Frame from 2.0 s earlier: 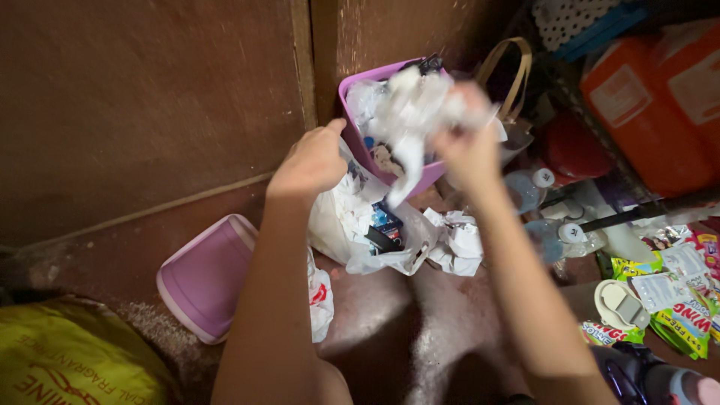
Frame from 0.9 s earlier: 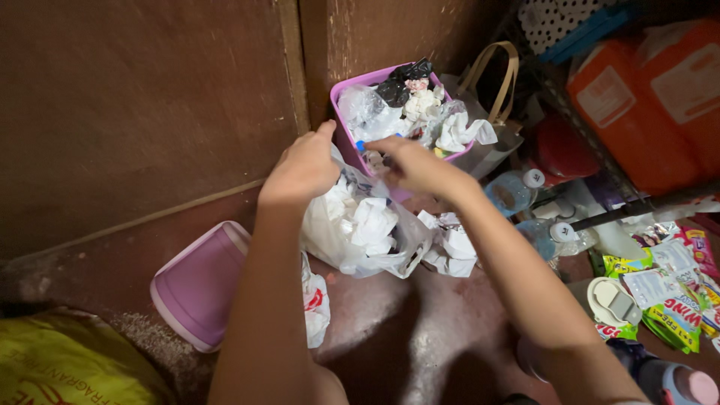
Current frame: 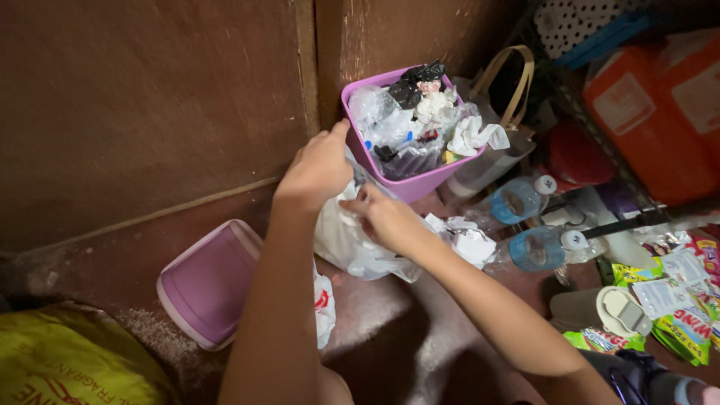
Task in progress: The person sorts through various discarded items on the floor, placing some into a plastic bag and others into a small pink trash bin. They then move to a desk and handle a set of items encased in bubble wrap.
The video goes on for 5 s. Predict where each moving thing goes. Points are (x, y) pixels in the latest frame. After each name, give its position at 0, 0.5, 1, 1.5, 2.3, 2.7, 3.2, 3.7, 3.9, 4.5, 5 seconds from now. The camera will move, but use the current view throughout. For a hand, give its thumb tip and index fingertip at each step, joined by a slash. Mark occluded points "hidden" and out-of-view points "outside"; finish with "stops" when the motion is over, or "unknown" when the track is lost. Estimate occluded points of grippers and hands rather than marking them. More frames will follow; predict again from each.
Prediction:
white plastic carrier bag: (358, 239) (367, 224) (371, 234) (365, 232) (370, 227) (372, 228) (374, 232) (378, 229) (380, 226) (368, 232) (367, 233)
crumpled translucent plastic wrapper: (378, 114) (366, 109) (380, 152) hidden hidden hidden hidden hidden hidden hidden hidden
twisted white paper napkin: (476, 136) (476, 136) (476, 136) (476, 136) (473, 134) (495, 128) hidden hidden hidden hidden hidden
green and yellow wrapper: (449, 156) (449, 156) (449, 156) (449, 156) (465, 135) (473, 126) (468, 145) (461, 151) (459, 153) (437, 162) (414, 172)
left hand: (336, 163)/(343, 119) (330, 159)/(336, 119) (340, 160)/(344, 116) (333, 167)/(340, 118) (337, 160)/(344, 115) (338, 160)/(345, 116) (345, 161)/(352, 114) (353, 161)/(355, 114) (354, 160)/(358, 111) (338, 159)/(345, 116) (339, 163)/(344, 118)
right hand: (369, 216)/(346, 202) (366, 126)/(358, 94) (389, 178)/(388, 149) (344, 217)/(337, 200) (455, 152)/(467, 128) (488, 140)/(493, 127) (341, 213)/(327, 188) (453, 163)/(445, 148) (451, 156)/(481, 143) (468, 135)/(468, 135) (431, 179)/(438, 167)

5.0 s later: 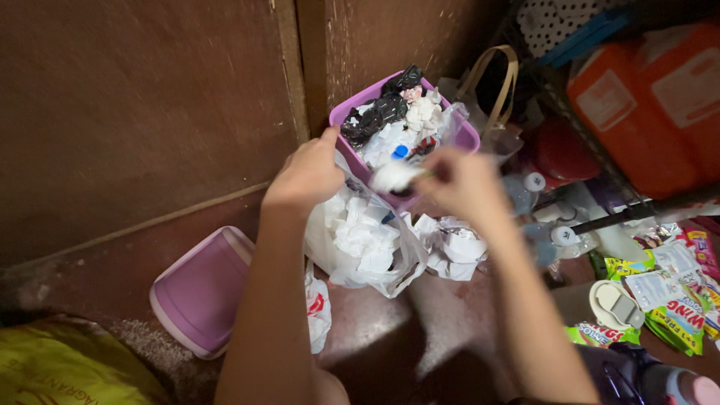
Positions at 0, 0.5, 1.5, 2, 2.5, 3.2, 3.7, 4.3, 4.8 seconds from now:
white plastic carrier bag: (360, 239) (350, 246) (364, 242) (341, 253) (343, 240) (347, 233) (349, 234) (348, 227) (349, 226)
small crumpled black plastic: (374, 119) (374, 119) (372, 101) (352, 159) (333, 212) (341, 213) stops
white scrap with blue plastic piece: (399, 152) (399, 152) (399, 152) (399, 152) (399, 152) (393, 141) (332, 192) hidden hidden
left hand: (329, 171)/(332, 126) (332, 169)/(335, 126) (336, 163)/(340, 127) (330, 167)/(330, 126) (315, 161)/(321, 121) (328, 158)/(332, 125) (321, 154)/(321, 130) (318, 155)/(318, 129) (319, 155)/(321, 137)
right hand: (421, 183)/(427, 171) (344, 210)/(332, 196) (394, 103)/(401, 80) (332, 198)/(327, 178) (339, 211)/(328, 201) (399, 147)/(399, 137) (347, 201)/(349, 190) (361, 166)/(357, 150) (378, 143)/(371, 135)

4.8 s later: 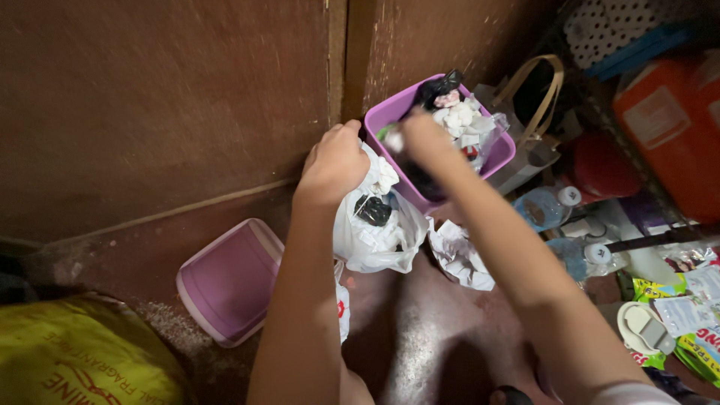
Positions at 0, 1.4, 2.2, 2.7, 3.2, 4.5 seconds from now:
white plastic carrier bag: (377, 223) (372, 220) (362, 227) (356, 215) (353, 215) (362, 213)
white and pink tissue clump: (459, 116) (446, 118) (368, 193) (355, 209) stops
left hand: (354, 150)/(356, 132) (356, 147)/(360, 126) (348, 148)/(349, 129) (332, 150)/(336, 135) (329, 147)/(334, 129) (326, 144)/(335, 132)
right hand: (407, 142)/(400, 134) (433, 138)/(432, 101) (339, 189)/(332, 164) (372, 184)/(359, 165) (342, 201)/(336, 191) (424, 260)/(425, 260)

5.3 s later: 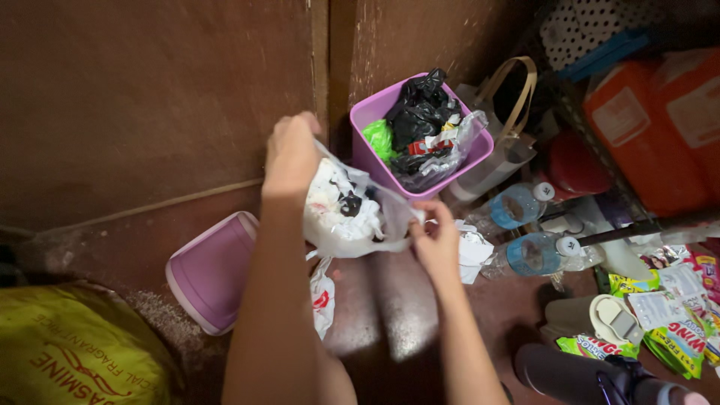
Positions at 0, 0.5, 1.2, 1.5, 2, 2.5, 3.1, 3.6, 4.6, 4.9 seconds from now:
white plastic carrier bag: (351, 210) (363, 221) (370, 228) (368, 226) (363, 229) (355, 222) (362, 223) (365, 226) (359, 230) (367, 230)
crumpled black plastic bag: (420, 109) (420, 109) (415, 103) (470, 64) (335, 200) (345, 199) stops
bright green plastic bag: (378, 138) (378, 138) (378, 138) (378, 138) (378, 138) (378, 138) (379, 140) (409, 100) (346, 228) (374, 216)
clear plastic wrap with white paper: hidden hidden hidden hidden (382, 107) (382, 107) (382, 107) (382, 107) (382, 107) (379, 124)
left hand: (311, 143)/(317, 129) (318, 135)/(317, 119) (323, 139)/(331, 137) (323, 141)/(331, 136) (324, 148)/(332, 135) (320, 151)/(324, 140) (321, 148)/(327, 137) (320, 144)/(328, 132) stops
right hand: (411, 220)/(416, 206) (433, 199)/(441, 191) (423, 115)/(429, 82) (480, 72)/(484, 49) (353, 207)/(336, 172) (327, 218)/(320, 206) (373, 153)/(384, 139) (412, 100)/(406, 96) (358, 246)/(351, 213) (392, 141)/(391, 104)

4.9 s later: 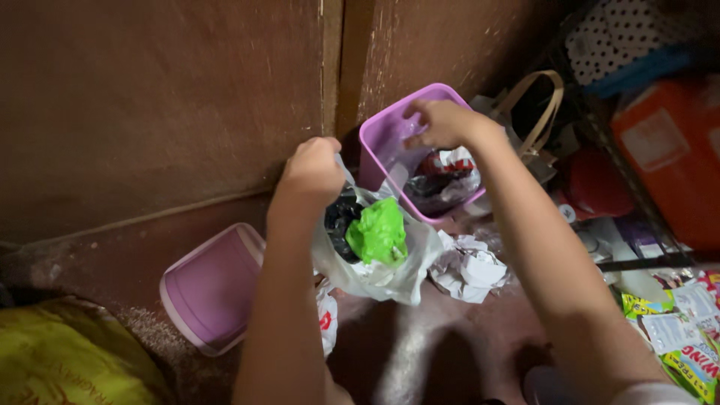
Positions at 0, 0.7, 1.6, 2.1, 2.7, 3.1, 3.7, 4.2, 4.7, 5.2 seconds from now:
small pink trash bin: (428, 155) (428, 155) (428, 168) (421, 171) (435, 166) stops
clear air-column packaging with black and red wrappers: (448, 178) (448, 178) (448, 178) (448, 178) (448, 178) (448, 178) (468, 154) (576, 139) (625, 237) (461, 343)
clear plastic wrap with white paper: (399, 152) (399, 171) (414, 146) (432, 130) (433, 144) (418, 160) (399, 150) (393, 163) (430, 166) (478, 165)
left hand: (327, 160)/(335, 145) (334, 159)/(343, 144) (372, 171)/(358, 149) (416, 187)/(368, 132) (393, 136)/(380, 126) (394, 149)/(388, 133) (371, 144)/(357, 134) (337, 148)/(322, 135) (363, 127)/(348, 116) (385, 114)/(370, 100)
right hand: (402, 157)/(402, 118) (380, 175)/(377, 164) (410, 117)/(411, 106) (417, 102)/(404, 89) (396, 127)/(388, 113) (382, 135)/(375, 124) (496, 166)/(528, 126) (646, 148)/(686, 93) (715, 263)/outside (515, 358)/(519, 313)

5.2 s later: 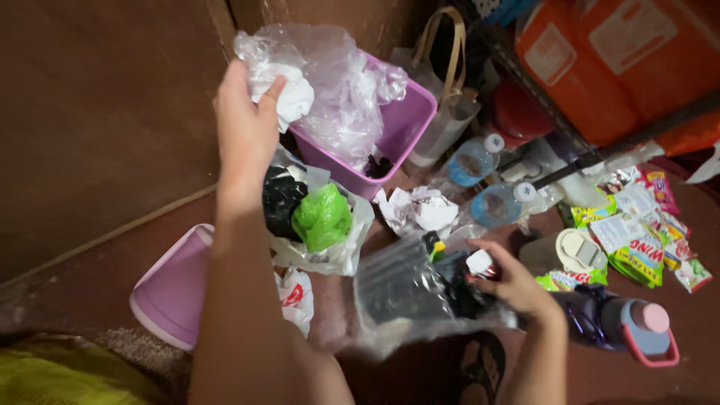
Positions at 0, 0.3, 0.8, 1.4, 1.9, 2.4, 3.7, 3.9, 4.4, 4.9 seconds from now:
white plastic carrier bag: (318, 225) (318, 225) (318, 225) (318, 225) (318, 225) (318, 225) (286, 229) (292, 230) (291, 226) (302, 223)
clear air-column packaging with black and red wrappers: (422, 287) (419, 292) (425, 290) (409, 303) stops
clear plastic wrap with white paper: (315, 88) (319, 90) (317, 98) (336, 123) (315, 142) (297, 123) (337, 186) (349, 154) (286, 210) (298, 213)
left hand: (280, 81)/(262, 71) (283, 87)/(264, 79) (277, 93)/(259, 79) (278, 136)/(260, 124) (295, 160)/(272, 142) (315, 122)/(301, 122) (246, 163)/(245, 163) (244, 166)/(241, 160) (239, 163)/(242, 157) (236, 169)/(243, 166)
right hand: (472, 288)/(469, 247) (472, 281)/(477, 252) (487, 260)/(489, 250) (392, 184)/(429, 107) (346, 176)/(337, 100) (312, 141)/(305, 95) (293, 248)/(274, 202) (305, 246)/(276, 205) (283, 230)/(257, 206) (290, 233)/(266, 208)

